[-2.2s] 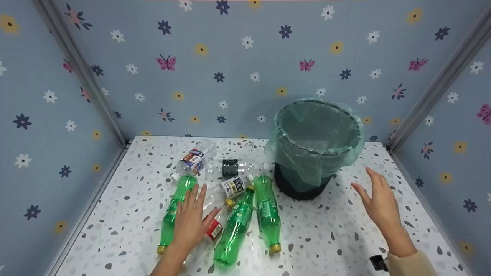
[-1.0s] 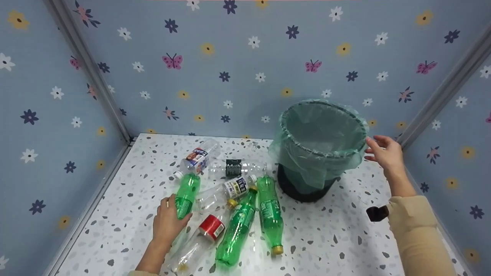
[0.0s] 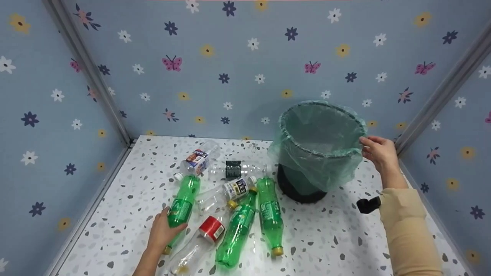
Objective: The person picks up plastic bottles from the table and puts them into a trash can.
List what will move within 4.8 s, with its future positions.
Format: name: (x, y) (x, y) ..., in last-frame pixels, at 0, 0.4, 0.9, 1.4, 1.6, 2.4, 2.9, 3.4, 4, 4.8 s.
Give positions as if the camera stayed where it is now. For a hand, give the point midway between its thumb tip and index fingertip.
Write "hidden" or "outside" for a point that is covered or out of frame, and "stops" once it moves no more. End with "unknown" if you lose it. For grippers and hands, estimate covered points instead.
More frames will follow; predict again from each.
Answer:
green plastic bottle with yellow cap: (181, 209) (180, 206) (179, 202) (193, 190) (203, 184) (251, 155) (274, 136) (298, 125) (311, 125) (323, 146)
left hand: (171, 212) (170, 212) (167, 209) (181, 198) (191, 192) (235, 162) (258, 140) (285, 126) (300, 127) (310, 130)

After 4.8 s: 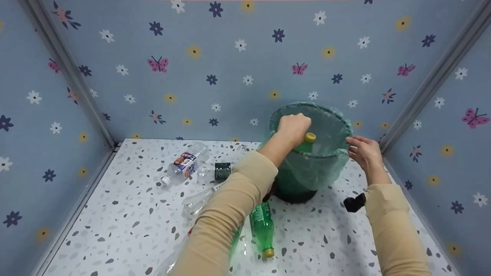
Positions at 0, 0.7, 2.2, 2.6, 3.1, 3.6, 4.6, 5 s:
green plastic bottle with yellow cap: (237, 236) (237, 236) (237, 236) (231, 228) (233, 224) (235, 224) (244, 192) (254, 169)
left hand: (299, 131) (285, 136) (234, 205) (228, 218) (228, 225) (229, 226) (235, 196) (242, 177)

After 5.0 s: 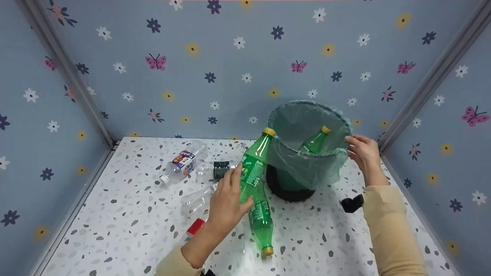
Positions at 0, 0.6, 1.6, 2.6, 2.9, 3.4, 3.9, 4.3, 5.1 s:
green plastic bottle with yellow cap: (252, 169) (271, 140) (286, 123) (298, 140) (303, 138) stops
left hand: (241, 176) (261, 143) (284, 124) (298, 118) (297, 116) (282, 123) (263, 141) (255, 164) (253, 198)

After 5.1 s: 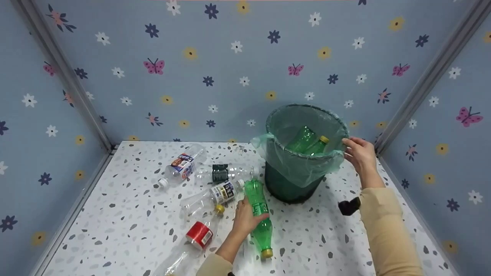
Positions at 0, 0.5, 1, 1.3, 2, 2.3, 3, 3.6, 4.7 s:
green plastic bottle with yellow cap: (259, 216) (259, 216) (259, 216) (257, 214) (244, 195) (240, 182) (246, 146) (263, 124) (279, 125)
left hand: (252, 200) (253, 208) (254, 211) (251, 209) (238, 192) (233, 181) (236, 148) (256, 125) (275, 118)

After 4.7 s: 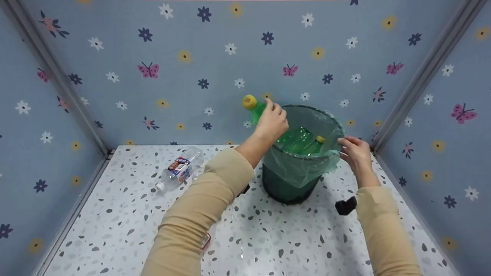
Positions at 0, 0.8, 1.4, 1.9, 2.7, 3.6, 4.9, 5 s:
green plastic bottle with yellow cap: (275, 126) (280, 148) stops
clear bottle with red label: (206, 242) (206, 242) (206, 242) (206, 242) (189, 248) (193, 248) (225, 213) (229, 207)
left hand: (270, 119) (262, 116) (224, 147) (212, 180) (191, 234) (187, 248) (221, 206) (224, 201)

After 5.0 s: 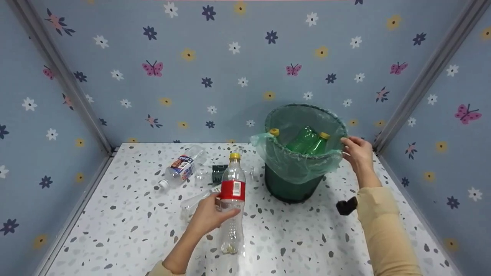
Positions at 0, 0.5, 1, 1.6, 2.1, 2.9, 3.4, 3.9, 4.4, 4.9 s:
clear bottle with red label: (232, 204) (248, 177) (264, 149) (271, 118) (277, 112) (281, 118) (309, 152) stops
left hand: (227, 198) (241, 173) (257, 146) (265, 114) (270, 108) (274, 113) (283, 122) (259, 136) (235, 162) (218, 185)

